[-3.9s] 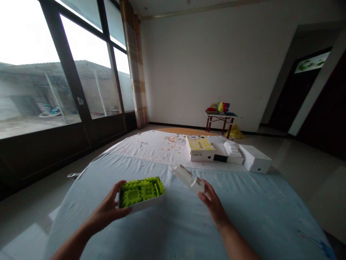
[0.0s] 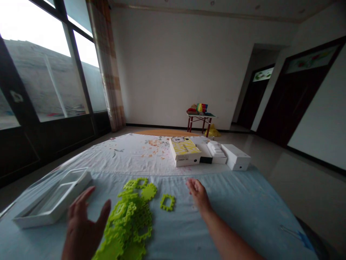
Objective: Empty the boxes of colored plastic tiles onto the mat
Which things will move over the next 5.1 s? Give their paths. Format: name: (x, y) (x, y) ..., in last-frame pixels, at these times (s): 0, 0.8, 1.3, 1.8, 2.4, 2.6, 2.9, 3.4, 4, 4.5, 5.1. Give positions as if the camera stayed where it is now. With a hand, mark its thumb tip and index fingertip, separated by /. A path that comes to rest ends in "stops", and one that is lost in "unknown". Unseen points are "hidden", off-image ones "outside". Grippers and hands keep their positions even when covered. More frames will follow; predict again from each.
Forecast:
lime green plastic tiles: (130, 219) (130, 219) (130, 219) (130, 219) (130, 219) (130, 219) (130, 219) (130, 219) (130, 219) (130, 219) (108, 244)
yellow and white shoebox base: (186, 159) (182, 161) (185, 168) (179, 176) (182, 218) (183, 222) (181, 220) (184, 206) (181, 204) (177, 198) (183, 184)
yellow cartoon shoebox lid: (184, 147) (182, 149) (183, 154) (176, 160) (182, 199) (188, 205) (194, 204) (234, 173) (217, 183) (223, 226) (223, 226)
gray plastic tiles: hidden hidden hidden hidden hidden hidden hidden (182, 196) (178, 195) (172, 195) (176, 194)
right hand: (189, 181)/(187, 181) (192, 155)/(193, 160) (201, 162)/(198, 169) (192, 164)/(190, 170) (205, 195)/(202, 187) (195, 222)/(199, 188) (193, 229)/(190, 199) (233, 182)/(227, 183) (211, 198)/(212, 184) (212, 199)/(212, 181) (202, 190)/(208, 179)

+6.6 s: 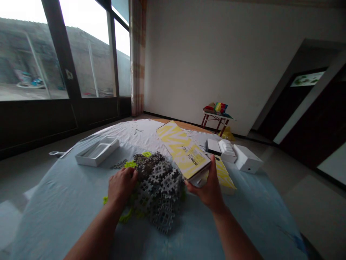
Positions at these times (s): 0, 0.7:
yellow and white shoebox base: (184, 151) (195, 151)
right hand: (188, 183)/(213, 157) (212, 165)/(224, 153)

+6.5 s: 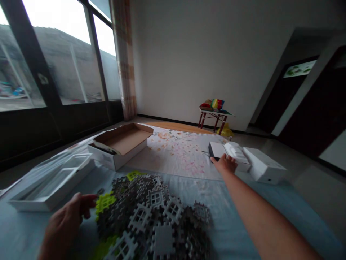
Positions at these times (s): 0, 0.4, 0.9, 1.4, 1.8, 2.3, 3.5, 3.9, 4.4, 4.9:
shallow black box: (218, 155) (213, 158) (219, 204) (215, 207) outside outside outside (166, 253) (121, 238) (118, 251)
flat white cardboard cover: (219, 149) (214, 153) (223, 195) (221, 196) outside (173, 256) outside (247, 200) (235, 200) (230, 196)
white plastic window tiles: hidden hidden hidden hidden hidden hidden outside (168, 252) (123, 241) outside
left hand: (82, 194)/(95, 200) (89, 197)/(100, 202) (92, 203)/(102, 203) (146, 257)/(151, 229) outside/(145, 214) outside/(131, 208) outside/(140, 236) outside/(127, 218) (117, 253)/(90, 221) outside
right hand: (213, 158)/(224, 157) (210, 161)/(220, 160) (231, 216)/(232, 190) (232, 219)/(237, 191) outside/(221, 233) outside/(213, 218) outside/(180, 233) (296, 213)/(274, 196) (260, 207)/(248, 197) (253, 206)/(242, 198)

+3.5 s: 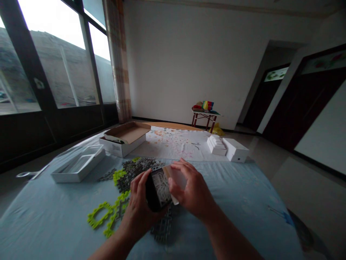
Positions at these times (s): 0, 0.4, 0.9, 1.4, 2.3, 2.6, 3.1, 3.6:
shallow black box: (159, 189) (163, 180) (140, 170) (140, 174) (141, 164) (150, 160) (151, 159) (166, 173)
flat white cardboard cover: (175, 181) (206, 154) (206, 165) (205, 164) (203, 164) (203, 164) (205, 163) (197, 153)
white plastic window tiles: (161, 186) (164, 179) (143, 167) (163, 192) (171, 194) stops
left hand: (163, 200)/(149, 171) (159, 193)/(141, 167) (137, 184)/(126, 159) (126, 198)/(133, 177) (125, 180)/(141, 167) (132, 178)/(149, 168) (151, 177)/(125, 153) (166, 187)/(145, 165)
right hand: (171, 181)/(170, 166) (226, 155)/(222, 153) (221, 166)/(217, 165) (218, 168)/(214, 167) (217, 169)/(213, 167) (217, 169)/(214, 168) (219, 167)/(215, 165) (215, 168)/(208, 161)

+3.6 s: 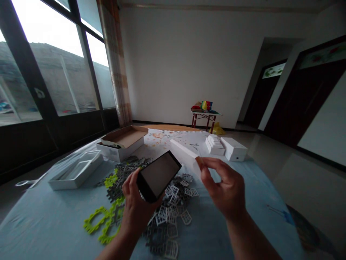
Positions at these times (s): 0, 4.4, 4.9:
shallow black box: (159, 176) (86, 162) (86, 162)
flat white cardboard cover: (185, 155) (82, 156) (82, 156)
white phone box lid: (234, 148) (204, 166) (210, 162)
right hand: (204, 169)/(198, 162) (210, 174)/(230, 163) (219, 169)/(238, 164)

